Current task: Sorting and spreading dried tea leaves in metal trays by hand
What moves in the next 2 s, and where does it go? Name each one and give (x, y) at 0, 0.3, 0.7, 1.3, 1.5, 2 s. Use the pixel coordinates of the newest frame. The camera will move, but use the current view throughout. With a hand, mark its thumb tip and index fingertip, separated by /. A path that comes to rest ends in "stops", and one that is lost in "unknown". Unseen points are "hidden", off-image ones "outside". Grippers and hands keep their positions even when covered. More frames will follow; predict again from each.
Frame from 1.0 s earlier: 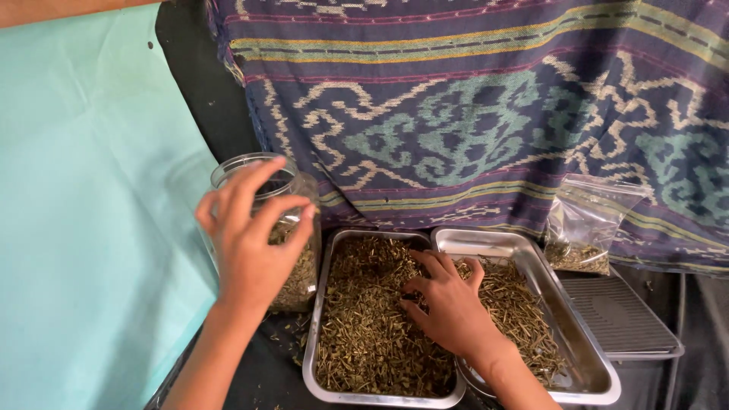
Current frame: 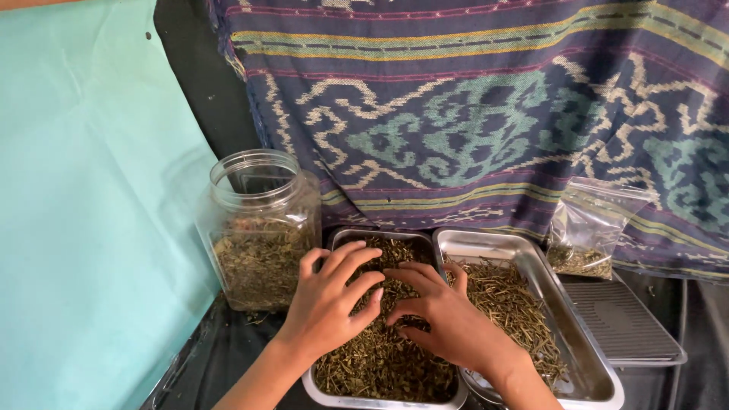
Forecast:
small dried tea leaf piece: hidden hidden hidden (381, 287) (354, 240) (254, 166)
left hand: (380, 290)/(381, 279) (378, 291)/(379, 280) (394, 313)/(386, 298) (377, 290)/(376, 285) (352, 244)/(347, 231) (254, 169)/(257, 183)
right hand: (401, 337)/(390, 329) (398, 337)/(394, 327) (398, 319)/(402, 314) stops

